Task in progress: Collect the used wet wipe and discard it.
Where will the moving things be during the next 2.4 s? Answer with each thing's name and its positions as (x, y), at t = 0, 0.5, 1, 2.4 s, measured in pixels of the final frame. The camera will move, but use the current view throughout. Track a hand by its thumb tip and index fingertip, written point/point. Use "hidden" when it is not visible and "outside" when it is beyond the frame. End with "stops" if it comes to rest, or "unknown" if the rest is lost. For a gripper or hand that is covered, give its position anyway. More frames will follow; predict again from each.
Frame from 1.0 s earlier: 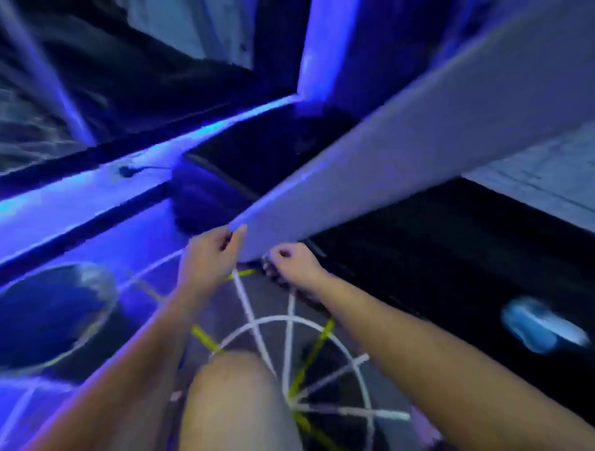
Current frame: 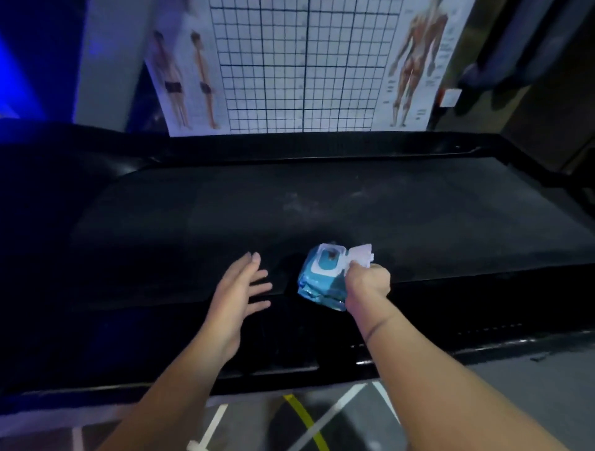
blue wet wipe pack with white flip lid: (326, 275) (296, 290) hidden hidden
left hand: (258, 255)/(257, 253) (243, 300)/(256, 307) outside unknown
right hand: (353, 261)/(354, 267) (332, 287)/(337, 301) outside unknown

